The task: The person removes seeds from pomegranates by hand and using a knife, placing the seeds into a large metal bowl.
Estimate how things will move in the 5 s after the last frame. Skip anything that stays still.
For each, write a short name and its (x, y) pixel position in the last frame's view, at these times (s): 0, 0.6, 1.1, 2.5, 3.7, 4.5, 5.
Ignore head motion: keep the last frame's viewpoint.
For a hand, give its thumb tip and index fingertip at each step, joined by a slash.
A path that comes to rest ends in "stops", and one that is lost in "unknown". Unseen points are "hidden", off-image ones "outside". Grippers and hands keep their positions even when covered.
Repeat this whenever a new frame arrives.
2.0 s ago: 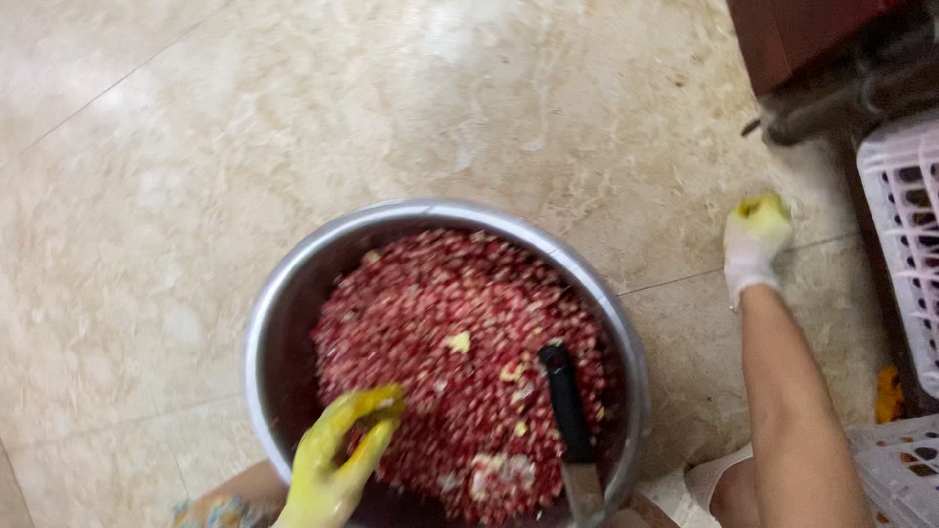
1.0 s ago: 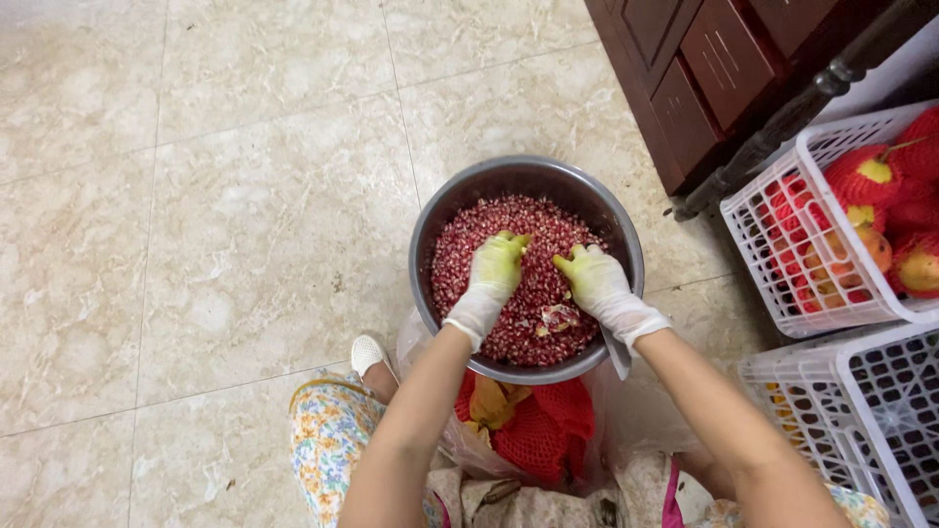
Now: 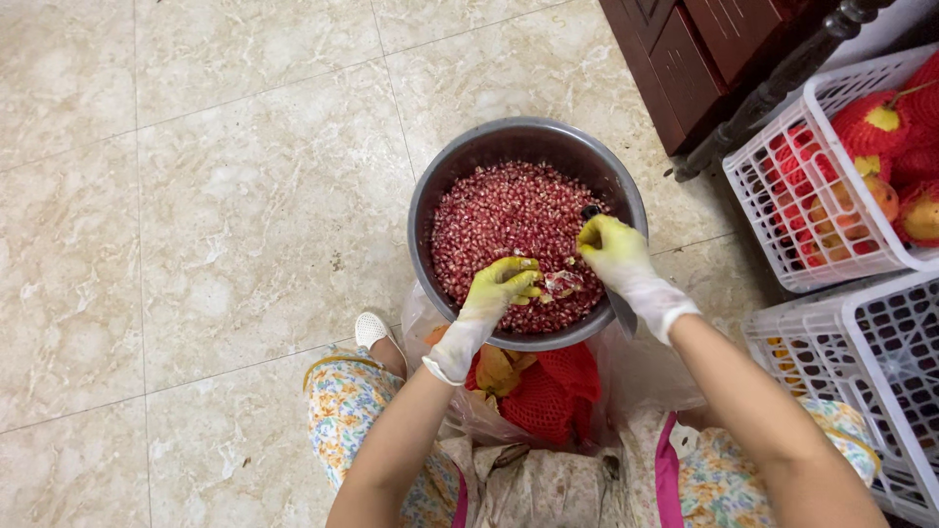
pomegranate chunk with white membrane: (562, 283) (562, 283) (562, 283) (509, 225) (521, 177) stops
small pomegranate piece with pith: hidden hidden hidden (548, 269) (535, 249) (523, 241) (535, 262)
left hand: (527, 277)/(532, 268) (539, 364)/(543, 358) (503, 362)/(503, 352) (502, 245)/(493, 221) (532, 265)/(539, 239) (520, 244)/(521, 232) (530, 266)/(533, 256)
right hand: (582, 251)/(582, 245) (563, 350)/(566, 341) (568, 346)/(560, 318) (606, 249)/(594, 222) (591, 235)/(596, 232) (598, 271)/(596, 261) (612, 238)/(611, 231)

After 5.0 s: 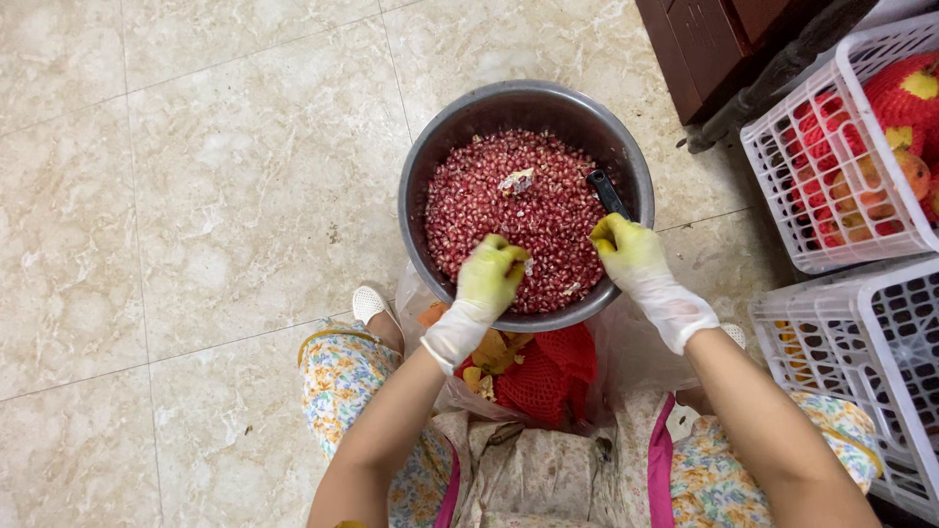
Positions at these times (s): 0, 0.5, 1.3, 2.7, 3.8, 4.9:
small pomegranate piece with pith: (525, 264) (522, 257) (494, 256) (544, 270) (550, 257) (545, 260)
left hand: (520, 269)/(523, 258) (516, 250)/(516, 251) (504, 271)/(498, 245) (537, 260)/(546, 255) (544, 256)/(549, 246) (544, 269)/(546, 257)
right hand: (597, 242)/(596, 236) (580, 256)/(582, 248) (553, 352)/(539, 330) (552, 265)/(551, 257) (553, 263)/(555, 247) (553, 261)/(550, 253)

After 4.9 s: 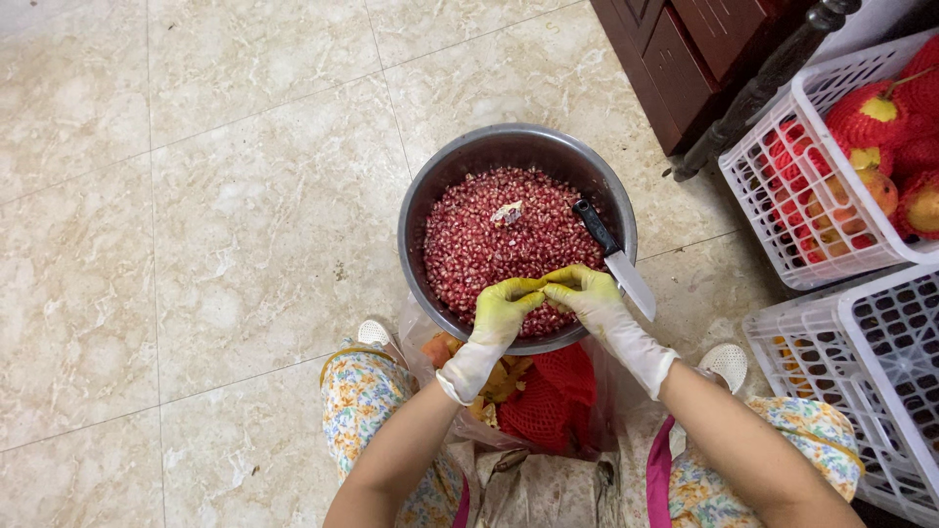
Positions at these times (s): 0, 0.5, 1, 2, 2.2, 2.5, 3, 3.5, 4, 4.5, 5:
pomegranate chunk with white membrane: (508, 213) (508, 213) (508, 213) (508, 213) (508, 213) (508, 213) (508, 213) (508, 213) (507, 207) (532, 273) (541, 280)
small pomegranate piece with pith: (541, 287) (543, 286) (524, 275) (529, 284) (531, 286) (523, 281) hidden hidden hidden hidden hidden
left hand: (541, 296)/(542, 284) (540, 291)/(544, 287) (519, 274)/(524, 270) (532, 286)/(534, 282) (540, 295)/(537, 288) (537, 290)/(534, 284) (541, 334)/(546, 330) (526, 401)/(524, 392) (515, 218)/(506, 196) (531, 282)/(531, 266) (539, 291)/(540, 278)
right hand: (549, 288)/(546, 281) (548, 290)/(543, 279) (558, 287)/(556, 262) (541, 297)/(541, 278) (544, 298)/(548, 284) (551, 295)/(554, 283) (554, 325)/(553, 323) (553, 393)/(544, 371) (560, 337)/(549, 325) (552, 278)/(544, 268) (548, 276)/(545, 279)

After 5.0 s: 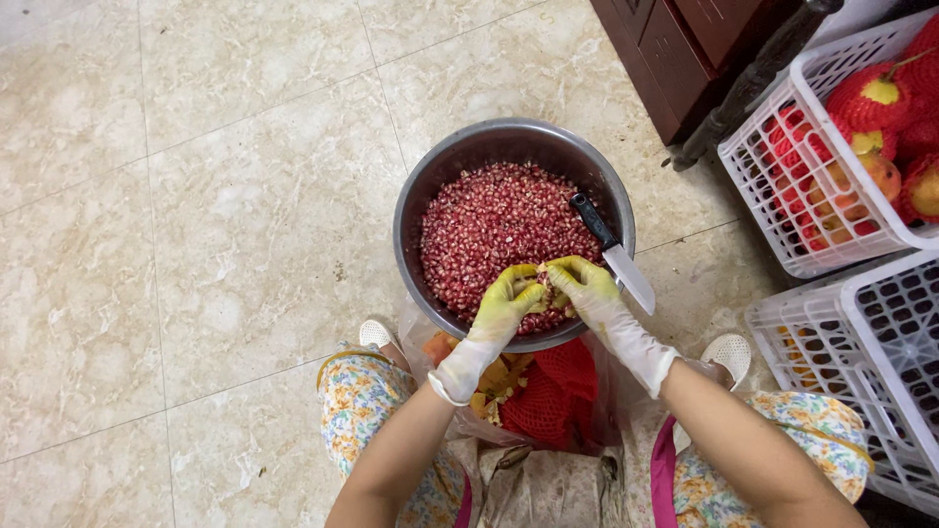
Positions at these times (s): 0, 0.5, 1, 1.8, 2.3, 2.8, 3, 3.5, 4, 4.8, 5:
left hand: (542, 288)/(543, 275) (543, 294)/(544, 272) (529, 283)/(536, 262) (535, 285)/(539, 265) (533, 284)/(539, 268) (524, 273)/(529, 267) (523, 274)/(527, 265) (529, 276)/(529, 267) (531, 280)/(534, 261) (549, 297)/(541, 266) (545, 296)/(541, 266)
right hand: (550, 273)/(547, 275) (554, 270)/(552, 268) (564, 271)/(567, 266) (544, 293)/(545, 287) (548, 279)/(548, 279) (536, 300)/(543, 276) (544, 293)/(545, 273) (543, 294)/(546, 283) (553, 283)/(553, 282) stops

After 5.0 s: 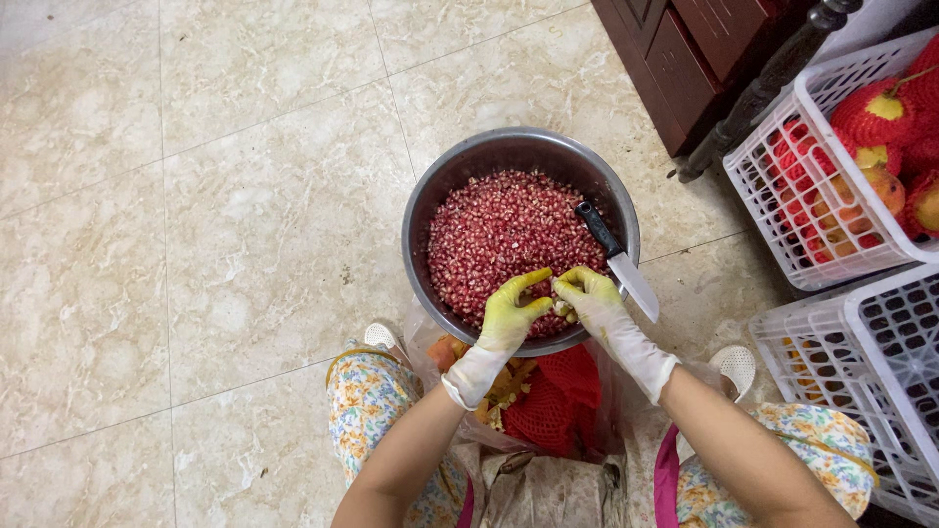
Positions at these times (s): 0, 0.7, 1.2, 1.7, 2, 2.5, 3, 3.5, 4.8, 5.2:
left hand: (549, 301)/(546, 271) (530, 276)/(535, 261) (538, 279)/(543, 263) (534, 278)/(540, 264) (538, 278)/(543, 263) (535, 277)/(536, 265) (541, 284)/(545, 273) (542, 282)/(545, 267) (547, 295)/(549, 279) (544, 295)/(549, 277)

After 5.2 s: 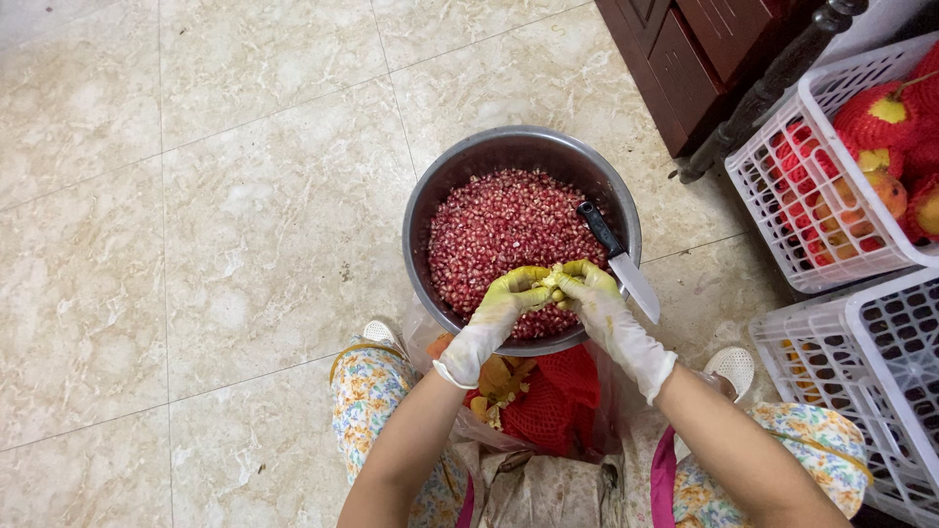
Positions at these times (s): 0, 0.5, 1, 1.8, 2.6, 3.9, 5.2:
pomegranate chunk with white membrane: (552, 279) (545, 284) (579, 281) (580, 286) (534, 345) hidden hidden
left hand: (544, 293)/(549, 275) (541, 279)/(545, 277) (510, 277)/(511, 259) (510, 289)/(506, 283) (492, 239)/(498, 232) (544, 367)/(541, 355) (521, 403)/(545, 382)
right hand: (560, 276)/(561, 273) (553, 289)/(555, 277) (577, 262)/(570, 260) (557, 291)/(564, 289) (520, 364)/(520, 362) (562, 405)/(561, 411) (568, 443)/(555, 401)

